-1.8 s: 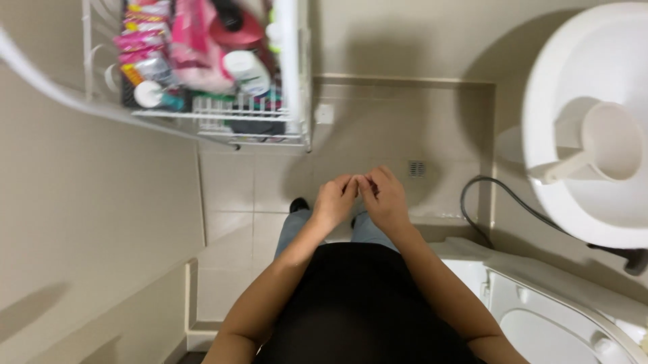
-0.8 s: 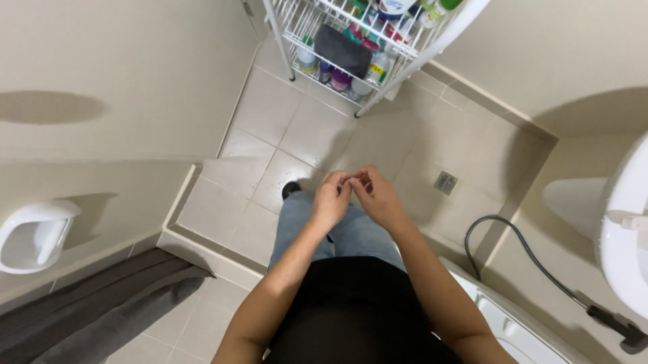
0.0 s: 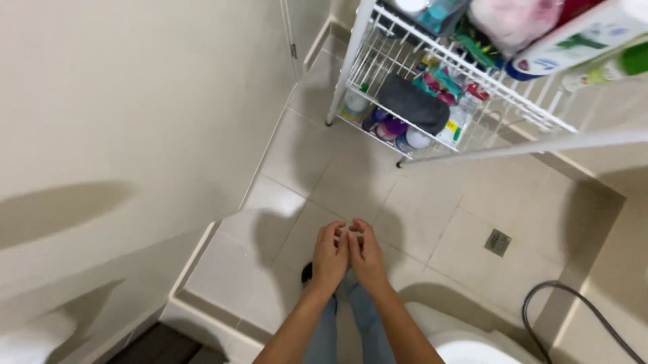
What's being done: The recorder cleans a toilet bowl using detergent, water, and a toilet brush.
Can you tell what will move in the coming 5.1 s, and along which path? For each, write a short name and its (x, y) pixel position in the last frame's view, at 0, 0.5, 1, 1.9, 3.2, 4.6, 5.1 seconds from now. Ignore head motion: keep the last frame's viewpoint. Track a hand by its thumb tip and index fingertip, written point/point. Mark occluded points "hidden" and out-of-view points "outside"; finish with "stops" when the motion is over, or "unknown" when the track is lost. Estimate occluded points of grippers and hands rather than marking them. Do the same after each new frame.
blue detergent bottle with red nozzle: (373, 119) (373, 119) (344, 130) (343, 129) (458, 287) (612, 216) (646, 185)
clear plastic bottle cap: hidden hidden hidden hidden (473, 289) outside outside
left hand: (345, 233)/(344, 224) (337, 178)/(333, 166) (336, 173)/(328, 160) (342, 171)/(338, 159) (445, 313)/(416, 258) (539, 255)/(561, 203) (563, 227)/(595, 183)
right hand: (351, 235)/(354, 220) (344, 178)/(353, 163) (349, 139)/(371, 124) (350, 149)/(351, 140) (455, 279)/(469, 278) outside outside

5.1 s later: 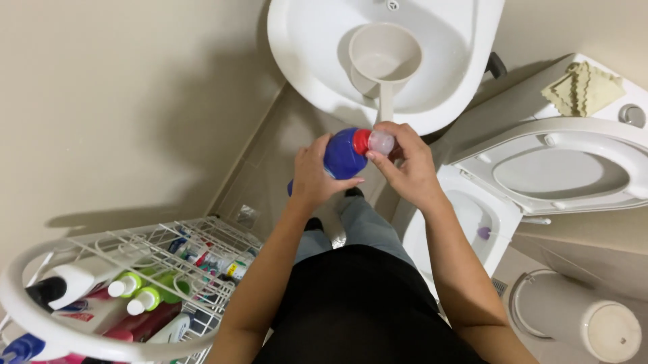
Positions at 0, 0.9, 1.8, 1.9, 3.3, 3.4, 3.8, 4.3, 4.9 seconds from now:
blue detergent bottle with red nozzle: (339, 158) (310, 106) (306, 101) (306, 100) (328, 219) (333, 240) (377, 325) outside outside
clear plastic bottle cap: (381, 143) (419, 97) (417, 102) (417, 103) (354, 205) (356, 228) (392, 296) outside (306, 354)
left hand: (360, 185)/(333, 136) (347, 119)/(324, 87) (341, 110)/(320, 82) (341, 110)/(321, 80) (351, 221)/(318, 191) (355, 239)/(324, 209) (382, 285)/(350, 262) (380, 347)/(343, 340) outside
right hand: (367, 151)/(375, 126) (409, 104)/(418, 87) (408, 108)/(416, 93) (407, 109)/(415, 94) (348, 212)/(355, 195) (356, 214)/(372, 223) (385, 309)/(388, 286) outside/(373, 362) (296, 363)/(301, 349)

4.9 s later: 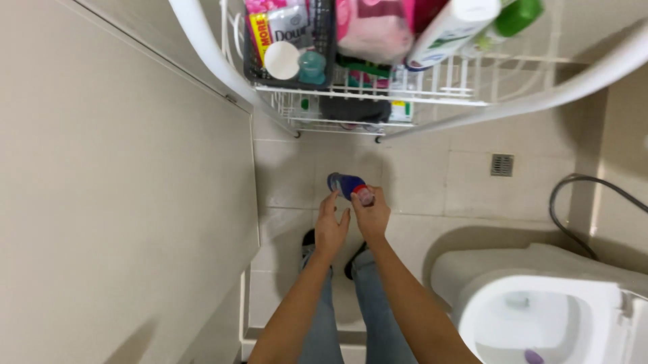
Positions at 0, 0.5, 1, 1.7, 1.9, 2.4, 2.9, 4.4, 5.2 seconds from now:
blue detergent bottle with red nozzle: (347, 186) (328, 129) (318, 116) hidden hidden hidden (422, 247) hidden hidden
clear plastic bottle cap: (366, 197) (342, 143) (329, 126) hidden hidden hidden hidden hidden hidden
left hand: (347, 209)/(338, 190) (319, 177)/(314, 163) (313, 177)/(312, 163) (328, 182)/(327, 172) (347, 202)/(342, 190) (425, 286)/(424, 260) outside/(532, 363) outside outside
right hand: (352, 193)/(366, 189) (332, 138)/(344, 136) (321, 124)/(330, 119) (343, 186)/(350, 178) (364, 213)/(366, 204) (451, 293)/(449, 269) outside outside outside

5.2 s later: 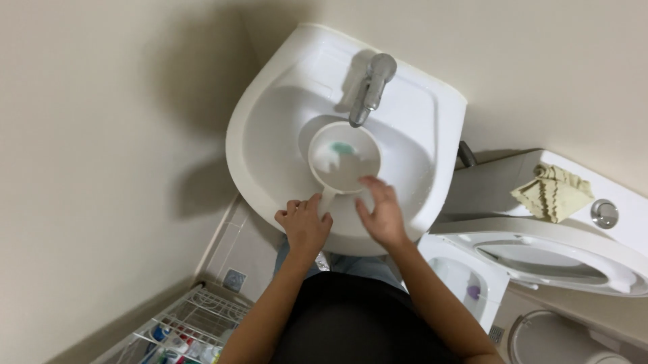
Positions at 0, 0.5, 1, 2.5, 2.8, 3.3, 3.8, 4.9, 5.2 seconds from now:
white plastic water dipper: (344, 158) (328, 151) stops
chrome faucet lever: (378, 80) (362, 75) (363, 75) (374, 76) stops
left hand: (328, 215)/(318, 198) (311, 198)/(310, 177) (308, 198)/(306, 180) (317, 190)/(315, 172) (319, 192)/(318, 172) (309, 202)/(297, 172) (311, 199)/(295, 171) (311, 198)/(302, 170) (310, 195)/(302, 168)
right hand: (359, 202)/(360, 182) (357, 125)/(365, 111) (370, 125)/(362, 100) (330, 188)/(324, 181) (329, 176)/(325, 171) (376, 119)/(385, 87) (365, 112)/(373, 74) (369, 84)/(373, 74) (369, 85)/(374, 73)

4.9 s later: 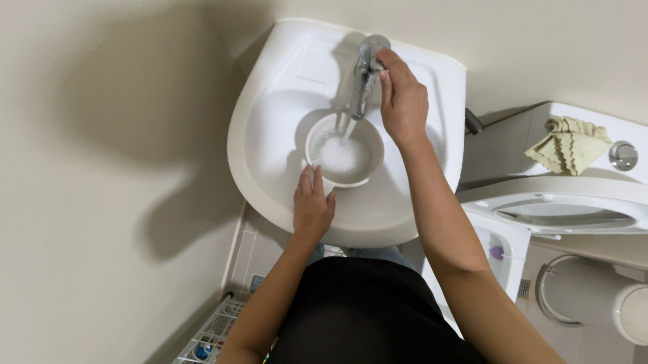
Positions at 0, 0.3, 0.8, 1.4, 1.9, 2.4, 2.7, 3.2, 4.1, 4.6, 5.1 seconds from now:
white plastic water dipper: (344, 150) (344, 149) (344, 148) (344, 148) (345, 149) (344, 149) (344, 149) (349, 156) (441, 161) (457, 134) (467, 121)
dark handheld bidet sprayer: (473, 122) (473, 122) (473, 122) (473, 122) (473, 122) (473, 122) (473, 122) (473, 122) (452, 138) (452, 150) (457, 156)
chrome faucet lever: (376, 54) (376, 52) (375, 53) (376, 53) (377, 52) (373, 54) (375, 57) (376, 80) stops
left hand: (332, 195)/(317, 168) (331, 193)/(317, 167) (332, 192)/(316, 166) (331, 193)/(316, 166) (332, 194)/(315, 165) (332, 193)/(316, 166) (332, 195)/(307, 165) (330, 207)/(321, 201) (424, 220)/(413, 211) (457, 194)/(440, 189) (470, 180)/(444, 173)
right hand: (381, 68)/(381, 55) (381, 68)/(382, 54) (379, 69)/(382, 54) (380, 69)/(383, 54) (382, 70)/(384, 54) (380, 75)/(382, 56) (377, 84)/(376, 63) (392, 138)/(395, 112) (438, 160)/(443, 155) (444, 152)/(447, 153) (452, 153)/(453, 151)

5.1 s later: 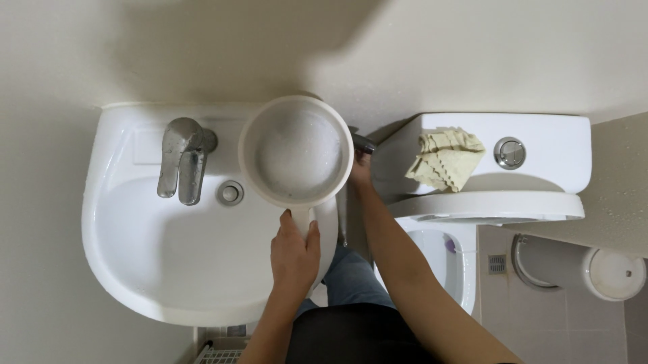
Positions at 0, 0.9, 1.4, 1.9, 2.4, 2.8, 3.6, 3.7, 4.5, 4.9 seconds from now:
white plastic water dipper: (296, 152) (311, 186) (351, 265) (402, 313) (439, 316) (447, 314) (462, 323) (458, 321) (430, 304) (431, 305)
dark handheld bidet sprayer: (362, 146) (372, 255) (393, 355) outside outside outside outside outside outside outside
left hand: (311, 223)/(293, 215) (297, 269)/(282, 236) (309, 332)/(306, 294) (354, 350)/(358, 320) (396, 341)/(404, 320) (404, 334)/(414, 317) (423, 348)/(427, 325) (422, 349)/(423, 324) (396, 339)/(395, 313) (398, 341)/(395, 314)
right hand: (353, 147)/(358, 141) (360, 258)/(364, 261) (395, 347)/(383, 347) outside outside outside outside outside outside outside

